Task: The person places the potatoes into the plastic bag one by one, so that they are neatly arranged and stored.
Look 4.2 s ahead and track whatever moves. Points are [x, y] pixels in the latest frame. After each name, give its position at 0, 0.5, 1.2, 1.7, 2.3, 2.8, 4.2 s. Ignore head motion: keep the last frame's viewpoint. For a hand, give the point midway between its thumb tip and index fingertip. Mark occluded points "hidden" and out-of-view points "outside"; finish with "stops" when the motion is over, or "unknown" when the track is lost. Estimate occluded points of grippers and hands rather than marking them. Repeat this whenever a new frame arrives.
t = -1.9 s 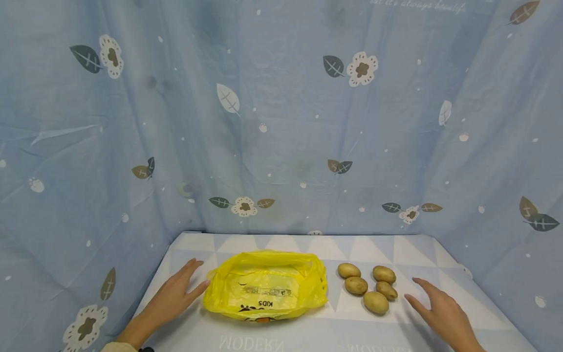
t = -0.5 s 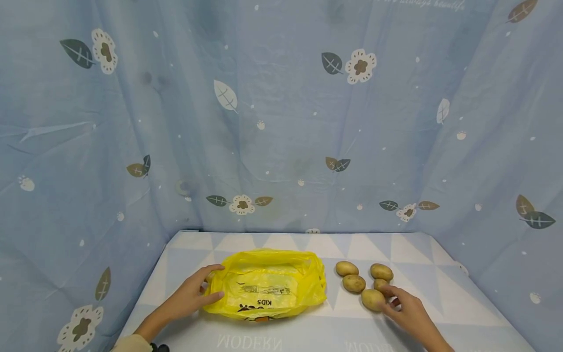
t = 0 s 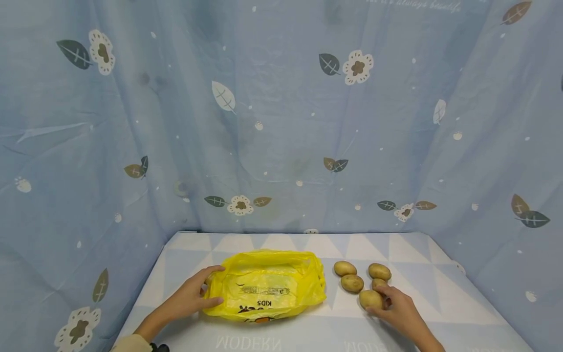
potato: [370, 300] [371, 300] [363, 285] [351, 280] [329, 273] [311, 269] [272, 273]
right hand: [368, 302] [367, 302] [360, 287] [347, 280] [326, 274] [306, 271] [267, 276]

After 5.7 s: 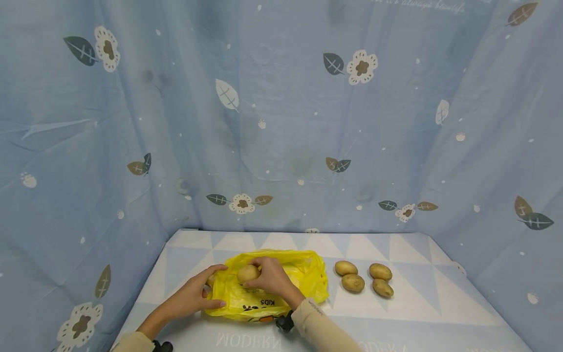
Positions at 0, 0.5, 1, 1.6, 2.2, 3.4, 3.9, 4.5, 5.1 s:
right hand: [242, 277] [240, 278] [243, 276] [281, 264] [329, 264] [377, 283] [382, 285] [380, 288] [378, 288]

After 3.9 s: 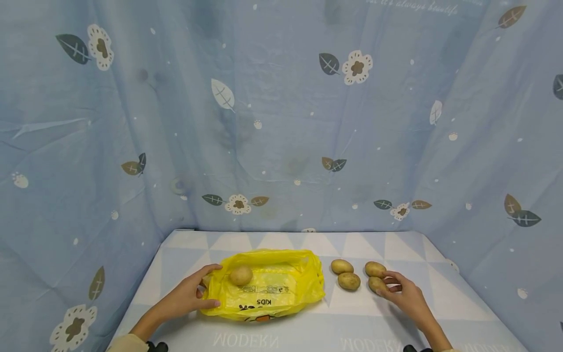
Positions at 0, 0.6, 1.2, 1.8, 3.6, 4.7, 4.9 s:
potato: [377, 286] [377, 285] [377, 285] [376, 281] [351, 272] [322, 263] [314, 262]
right hand: [377, 283] [375, 286] [373, 286] [373, 281] [346, 272] [316, 264] [309, 263]

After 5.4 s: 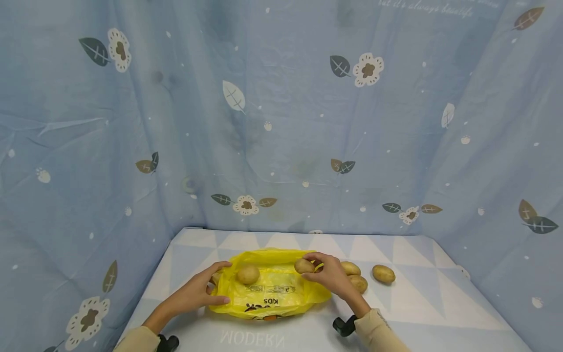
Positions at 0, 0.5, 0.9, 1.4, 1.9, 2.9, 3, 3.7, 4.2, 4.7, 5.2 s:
potato: [304, 267] [289, 268] [282, 270] [273, 274] stops
right hand: [299, 268] [284, 269] [275, 272] [267, 275] [265, 275] [301, 261] [308, 262] [345, 271] [357, 278] [356, 283] [354, 285]

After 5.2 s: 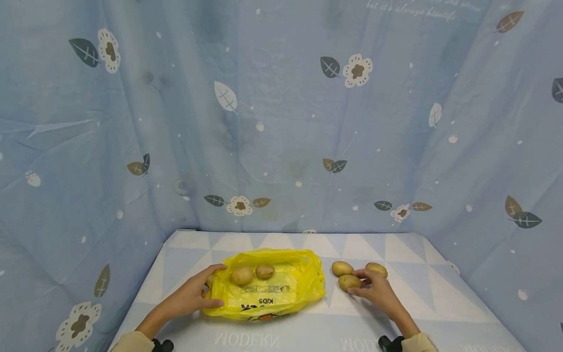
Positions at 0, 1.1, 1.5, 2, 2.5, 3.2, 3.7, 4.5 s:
potato: [349, 283] [350, 284] [348, 281] [343, 275] [334, 272] [317, 269] [300, 270] [278, 275]
right hand: [348, 283] [346, 284] [345, 281] [339, 277] [331, 274] [313, 271] [296, 272] [273, 278]

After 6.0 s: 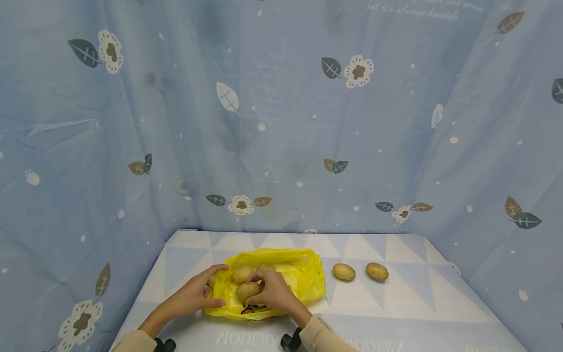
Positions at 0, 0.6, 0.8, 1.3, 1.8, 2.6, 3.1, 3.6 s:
right hand: [242, 294] [242, 294] [245, 291] [268, 274] [289, 267] [329, 265] [341, 267] [340, 271]

